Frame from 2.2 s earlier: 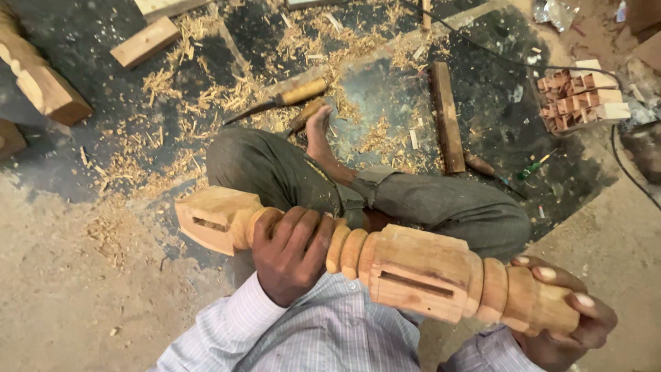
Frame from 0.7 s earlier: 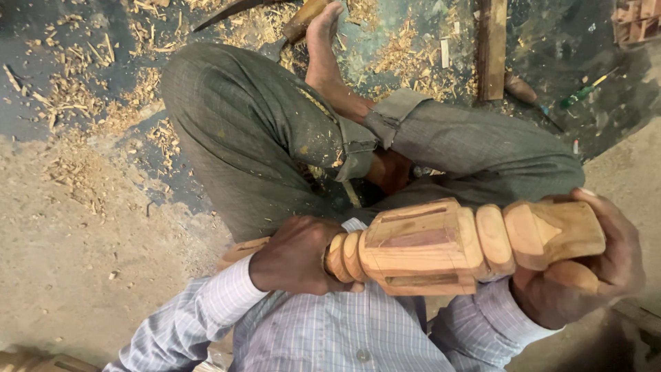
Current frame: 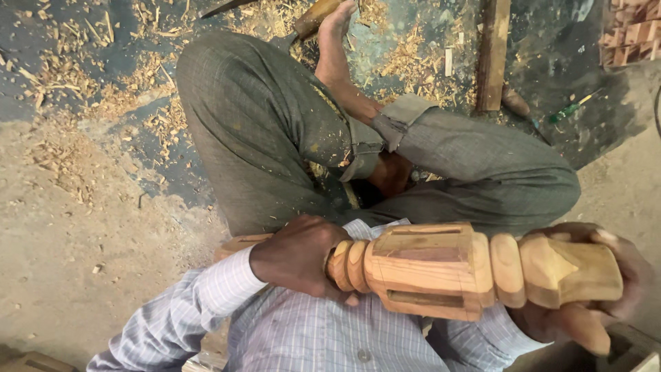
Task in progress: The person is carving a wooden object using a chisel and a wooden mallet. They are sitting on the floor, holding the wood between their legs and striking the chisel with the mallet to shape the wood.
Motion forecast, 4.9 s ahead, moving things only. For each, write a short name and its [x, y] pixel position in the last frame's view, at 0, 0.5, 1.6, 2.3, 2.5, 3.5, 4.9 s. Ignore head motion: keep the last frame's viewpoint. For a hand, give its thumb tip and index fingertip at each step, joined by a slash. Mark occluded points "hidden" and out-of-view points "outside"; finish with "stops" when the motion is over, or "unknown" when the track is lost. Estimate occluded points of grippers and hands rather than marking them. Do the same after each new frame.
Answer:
carved wooden furniture leg with slots: [401, 269] [403, 294] [394, 276] outside [318, 48] [337, 89] outside
narrow chisel with metal-ringed wooden handle: [229, 6] [229, 6] [229, 6] [229, 6] [229, 6] [229, 6] outside
left hand: [347, 307]/[342, 267] [346, 320]/[341, 280] [342, 311]/[338, 270] [263, 35]/outside [253, 86]/[246, 47] [297, 121]/[289, 89] outside
right hand: [604, 343]/[613, 249] [579, 342]/[616, 290] [578, 343]/[587, 258] [472, 229]/[482, 175] [439, 189]/[460, 156] [413, 163]/[429, 139] [469, 104]/[491, 90]

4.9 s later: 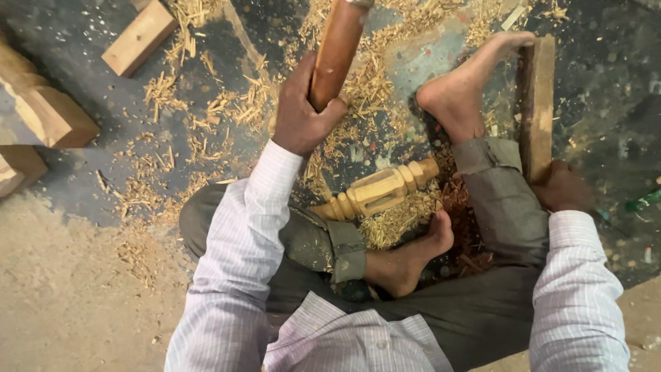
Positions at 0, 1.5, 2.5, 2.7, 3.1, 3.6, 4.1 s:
narrow chisel with metal-ringed wooden handle: [326, 77] [485, 171] [475, 182] [478, 180] [484, 192] [481, 188] [473, 181]
long dark wooden block mallet: [538, 116] [614, 257] [555, 201] [634, 228] [650, 256] [660, 307] [530, 203]
left hand: [346, 97]/[332, 69] [487, 195]/[499, 165] [481, 205]/[497, 175] [478, 202]/[495, 172] [478, 216]/[500, 183] [474, 211]/[495, 181] [472, 207]/[488, 180]
right hand: [521, 181]/[550, 164] [530, 316]/[586, 299] [545, 303]/[616, 269] [542, 301]/[611, 271] [556, 324]/[660, 312] [533, 300]/[599, 267] [528, 296]/[586, 257]

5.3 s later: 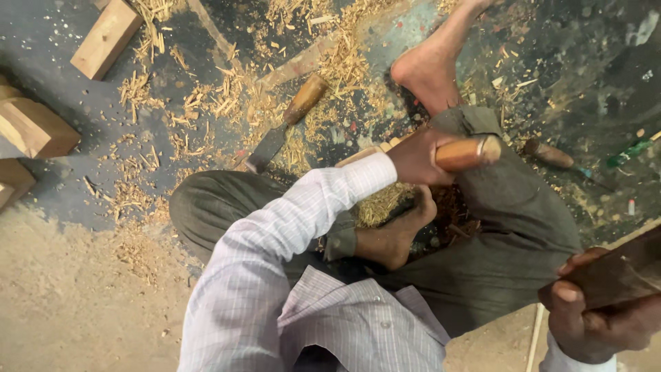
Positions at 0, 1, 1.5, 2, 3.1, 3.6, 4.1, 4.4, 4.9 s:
narrow chisel with metal-ringed wooden handle: [450, 157] [454, 147] [452, 140] [453, 143] [405, 174] [400, 168] [351, 215] [344, 204] [313, 226]
long dark wooden block mallet: [615, 275] [624, 202] [504, 155] [522, 156] [574, 189] [632, 227] [496, 209] [484, 218] [477, 223]
left hand: [449, 183]/[469, 152] [454, 173]/[468, 143] [450, 167]/[460, 138] [458, 176]/[466, 146] [409, 198]/[421, 175] [407, 194]/[421, 164] [377, 216]/[370, 210] [370, 219]/[360, 209] [337, 232]/[327, 224]
right hand: [561, 278]/[616, 264] [518, 254]/[592, 230] [503, 245]/[551, 209] [502, 251]/[548, 203] [485, 304]/[511, 268] [496, 282]/[531, 251] [464, 288]/[499, 282] [458, 293]/[484, 278] [453, 296]/[477, 282]

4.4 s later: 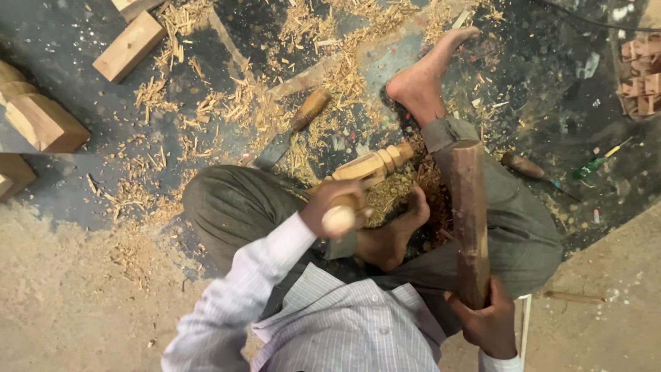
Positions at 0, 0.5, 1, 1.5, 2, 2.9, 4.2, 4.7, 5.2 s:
carved wooden furniture leg with slots: [353, 172] [353, 172] [353, 172] [353, 172] [353, 172] [377, 161] [465, 217] [412, 171] [355, 182]
narrow chisel with metal-ringed wooden handle: [342, 209] [315, 228] [418, 167] [448, 144] [355, 127] [332, 139] stops
long dark wooden block mallet: [470, 222] [464, 228] [467, 227] [472, 232] [473, 231] [474, 229] [498, 250] [505, 222] [497, 222]
left hand: [368, 217]/[359, 207] [337, 232]/[328, 223] [425, 190]/[437, 162] [448, 160]/[451, 137] [366, 143]/[348, 120] [349, 187]/[354, 146] [449, 222]/[480, 159] [390, 173]/[394, 113] [331, 167]/[323, 157]
right hand: [449, 294]/[473, 279] [445, 298]/[466, 285] [446, 296]/[466, 285] [448, 299]/[466, 287] [450, 297]/[470, 289] [442, 294]/[459, 283] [457, 289]/[472, 271] [453, 291]/[468, 271] [447, 290]/[463, 269]

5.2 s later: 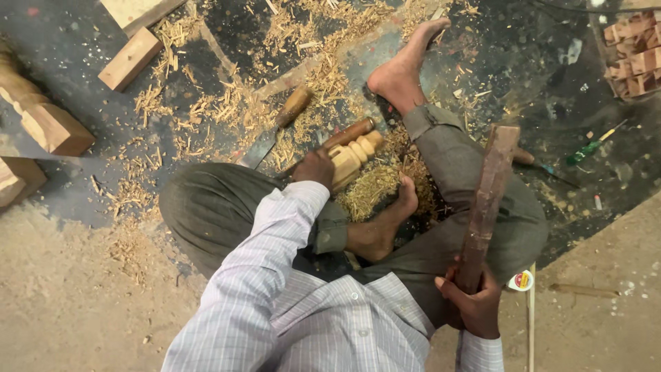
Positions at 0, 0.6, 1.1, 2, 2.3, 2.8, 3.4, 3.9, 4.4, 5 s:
carved wooden furniture leg with slots: [333, 167] [328, 163] [316, 119] stops
wide chisel with wooden handle: [278, 125] [278, 125] [288, 115] [232, 57] [235, 65] [346, 100] [362, 156] [374, 168] [375, 168] [365, 164]
long dark wooden block mallet: [487, 209] [484, 209] [497, 229] [489, 242] [487, 234] [484, 230] [487, 231] [521, 262] [514, 220] [549, 230]
left hand: [323, 166]/[316, 157] [324, 179]/[320, 158] [308, 135]/[290, 111] [214, 78]/[224, 60] [212, 67]/[233, 64] [381, 147]/[380, 105] [376, 198]/[396, 162] [380, 202]/[400, 179] [387, 200]/[409, 174] [375, 196]/[394, 176]
right hand: [440, 281]/[456, 260] [441, 281]/[457, 263] [462, 304]/[476, 286] [460, 315]/[472, 292] [457, 306]/[469, 289] [451, 299]/[466, 287] [451, 303]/[466, 297] [446, 297]/[470, 261] [459, 274]/[481, 255] [461, 260]/[486, 240]

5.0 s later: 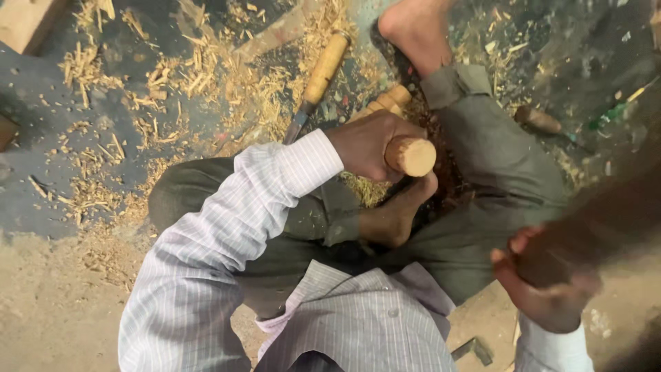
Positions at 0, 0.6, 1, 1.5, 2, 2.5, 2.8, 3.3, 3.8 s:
wide chisel with wooden handle: [399, 154] [399, 142] [399, 135] [399, 127] [416, 140] [414, 140] [420, 146] [403, 138] [398, 100]
long dark wooden block mallet: [599, 225] [438, 163] [435, 157] [471, 154] [540, 149] [472, 155] [599, 228] [453, 152] [504, 135]
left hand: [397, 179]/[421, 156] [404, 173]/[422, 152] [402, 163]/[422, 143] [403, 153]/[424, 116] [415, 164]/[436, 139] [420, 164]/[443, 136] [415, 168]/[430, 148] [398, 166]/[424, 139] [416, 127]/[422, 85]
right hand: [492, 249]/[521, 230] [470, 236]/[498, 211] [483, 234]/[498, 213] [470, 239]/[498, 210] [473, 246]/[496, 229] [483, 242]/[512, 225] [470, 238]/[507, 217] [471, 234]/[502, 203] [467, 228]/[492, 206]

